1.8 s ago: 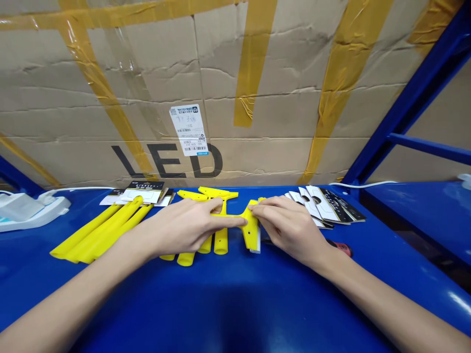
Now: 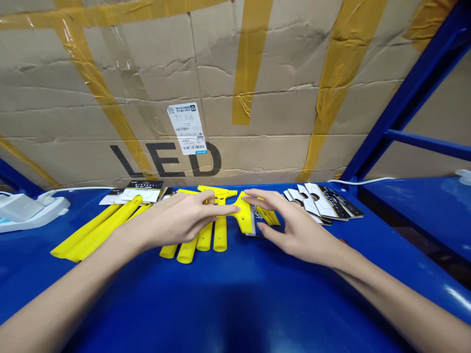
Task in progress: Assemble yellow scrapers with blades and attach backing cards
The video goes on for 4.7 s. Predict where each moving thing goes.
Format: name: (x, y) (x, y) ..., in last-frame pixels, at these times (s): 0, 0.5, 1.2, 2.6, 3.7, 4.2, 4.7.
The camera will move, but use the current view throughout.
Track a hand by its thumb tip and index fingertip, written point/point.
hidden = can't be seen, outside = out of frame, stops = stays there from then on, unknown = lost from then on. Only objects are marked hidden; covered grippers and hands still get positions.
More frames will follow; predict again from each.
yellow scraper with blade: (233, 213) (229, 212) (232, 216) (237, 210) (232, 211) (193, 214) (195, 216)
left hand: (213, 214)/(237, 209) (213, 213)/(233, 209) (212, 218)/(237, 215) (208, 221)/(253, 213) (209, 224)/(246, 222) (221, 203)/(225, 183) (222, 207)/(227, 186)
right hand: (263, 218)/(246, 192) (272, 222)/(261, 223) (267, 222)/(260, 223) (254, 210)/(266, 193) (258, 205)/(265, 191) (265, 215)/(262, 222) (266, 219)/(255, 214)

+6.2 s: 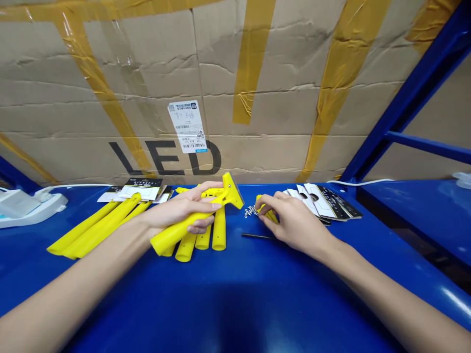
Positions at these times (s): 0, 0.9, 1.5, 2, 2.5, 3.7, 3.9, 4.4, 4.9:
yellow scraper with blade: (196, 216) (196, 215) (195, 217) (200, 223) (200, 225) (190, 230) (189, 231) (191, 233) (193, 234)
red and black screwdriver: (266, 237) (266, 237) (266, 237) (266, 237) (266, 237) (291, 215) (295, 211) (290, 215) hidden
small silver screw: (229, 184) (229, 184) (229, 184) (239, 192) (242, 192) (220, 186) (219, 188) (220, 189) (216, 187)
small silver screw: hidden (246, 213) (245, 216) (248, 210) hidden (235, 200) (233, 201) (233, 202) hidden
left hand: (226, 208)/(229, 188) (224, 206)/(227, 186) (225, 208)/(228, 187) (232, 217)/(236, 195) (228, 221)/(238, 196) (214, 212)/(215, 187) (214, 213)/(215, 189) (217, 214)/(218, 192) (224, 212)/(217, 191)
right hand: (266, 213)/(259, 210) (259, 217)/(250, 216) (258, 219)/(248, 220) (254, 208)/(255, 210) (252, 212)/(254, 192) unknown

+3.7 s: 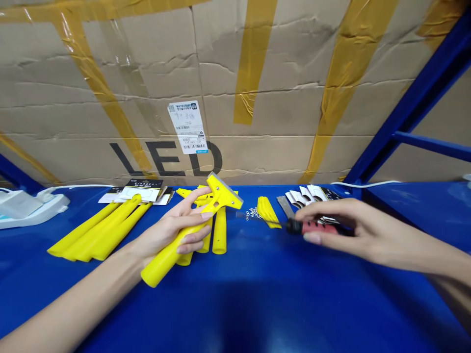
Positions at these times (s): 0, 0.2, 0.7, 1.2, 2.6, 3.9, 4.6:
yellow scraper with blade: (188, 233) (187, 234) (189, 237) (191, 239) (189, 241) (200, 255) (196, 246)
red and black screwdriver: (293, 218) (297, 214) (292, 218) hidden (286, 205) (288, 203) (283, 201)
small silver screw: (219, 188) (218, 190) (220, 191) (215, 189) (213, 188) (222, 198) (214, 191)
left hand: (213, 215)/(215, 189) (213, 216)/(215, 191) (216, 218)/(218, 194) (223, 216)/(216, 193) (223, 214)/(213, 192) (230, 223)/(218, 201) (226, 218)/(209, 191)

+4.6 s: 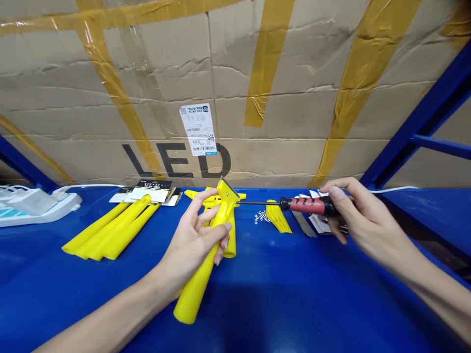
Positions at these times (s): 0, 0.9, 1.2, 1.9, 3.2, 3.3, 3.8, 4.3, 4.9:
yellow scraper with blade: (209, 249) (210, 255) (210, 258) (211, 256) (211, 258) (211, 258) (210, 257) (211, 264) (210, 264)
red and black screwdriver: (296, 205) (299, 203) (297, 203) (300, 202) (299, 207) (302, 207) (309, 206) (309, 205) (304, 203)
small silver screw: (227, 193) (228, 198) (229, 201) (229, 198) (229, 199) (231, 199) (229, 197) (235, 206) (231, 202)
left hand: (240, 222)/(220, 193) (243, 226)/(222, 206) (243, 228)/(223, 208) (248, 225)/(224, 204) (244, 225)/(223, 206) (244, 226)/(224, 206) (243, 225)/(222, 203) (246, 230)/(229, 212) (244, 227)/(224, 209)
right hand: (325, 189)/(320, 192) (326, 197)/(322, 190) (328, 200)/(322, 187) (332, 195)/(326, 186) (320, 207)/(314, 198) (321, 206)/(316, 202) (323, 198)/(329, 197) (327, 206)/(333, 197) (324, 210)/(329, 195)

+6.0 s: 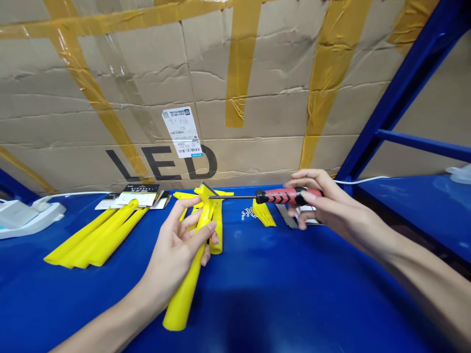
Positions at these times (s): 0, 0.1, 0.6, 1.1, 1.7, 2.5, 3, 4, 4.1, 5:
red and black screwdriver: (271, 196) (272, 195) (274, 199) (276, 195) (276, 196) (277, 196) (274, 195) (274, 195) (275, 194) (286, 206)
left hand: (227, 223)/(205, 205) (226, 223)/(205, 205) (224, 220)/(204, 203) (227, 222)/(209, 206) (226, 223)/(208, 206) (228, 224)/(210, 208) (228, 221)/(210, 206) (230, 222)/(210, 205) (230, 222)/(211, 205) (232, 227)/(215, 208)
right hand: (302, 187)/(296, 181) (303, 190)/(297, 179) (307, 181)/(293, 177) (303, 192)/(298, 172) (307, 181)/(309, 186) (307, 183)/(306, 174) (306, 184)/(301, 171) (303, 186)/(297, 180) (301, 194)/(295, 181) (294, 217)/(284, 198)

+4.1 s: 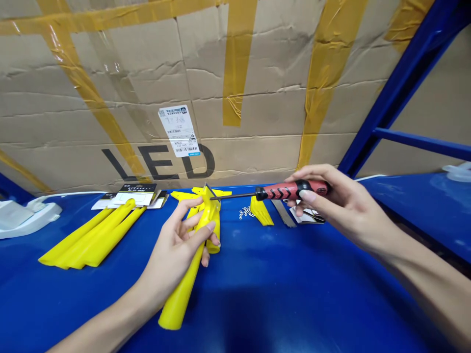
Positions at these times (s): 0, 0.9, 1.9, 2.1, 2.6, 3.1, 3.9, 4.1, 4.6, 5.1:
yellow scraper with blade: (191, 255) (192, 261) (193, 244) (202, 243) (241, 233) (265, 227) (226, 196) (225, 191) (223, 188) (231, 183)
red and black screwdriver: (272, 192) (283, 204) (288, 234) (282, 240) (287, 242) stops
black and white backing card: hidden hidden (328, 198) (328, 198) (328, 198) (319, 194) (308, 191) (290, 198) (275, 208) (269, 220)
left hand: (226, 221)/(208, 204) (229, 226)/(212, 207) (220, 205)/(215, 199) (227, 207)/(231, 213) (261, 194)/(264, 213) (282, 188)/(273, 201) (220, 183)/(216, 184) (218, 179)/(214, 180) (228, 180)/(224, 181) (216, 170)/(222, 172)
right hand: (299, 192)/(293, 180) (292, 216)/(281, 196) (287, 241)/(278, 233) (281, 249)/(267, 239) (322, 181)/(316, 182) (320, 203)/(310, 185) (305, 174)/(306, 197) (292, 185)/(285, 203) (272, 210)/(278, 192) (267, 226)/(267, 197)

